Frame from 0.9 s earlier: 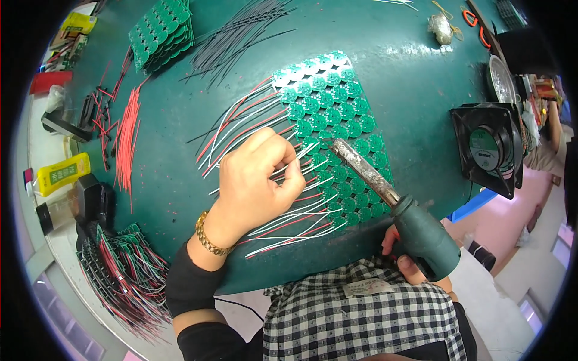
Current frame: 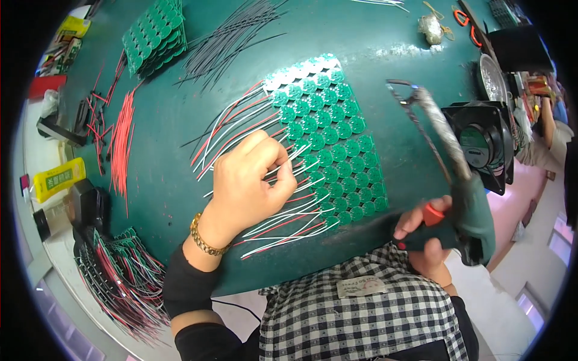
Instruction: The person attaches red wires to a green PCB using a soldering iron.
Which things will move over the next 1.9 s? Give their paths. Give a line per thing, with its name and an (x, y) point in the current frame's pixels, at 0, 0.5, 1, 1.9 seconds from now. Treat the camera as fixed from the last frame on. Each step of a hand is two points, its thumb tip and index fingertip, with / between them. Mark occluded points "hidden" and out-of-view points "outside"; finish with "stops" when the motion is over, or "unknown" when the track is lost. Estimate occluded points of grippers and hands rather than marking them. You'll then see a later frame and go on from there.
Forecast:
green soldering gun: (464, 187) (422, 200) (408, 205) (422, 194)
left hand: (282, 164)/(279, 166) (287, 158)/(287, 155) (281, 160)/(278, 159) (281, 158)/(278, 159)
right hand: (427, 242)/(429, 194) (404, 241)/(399, 215) (394, 248)/(388, 234) (401, 245)/(397, 218)

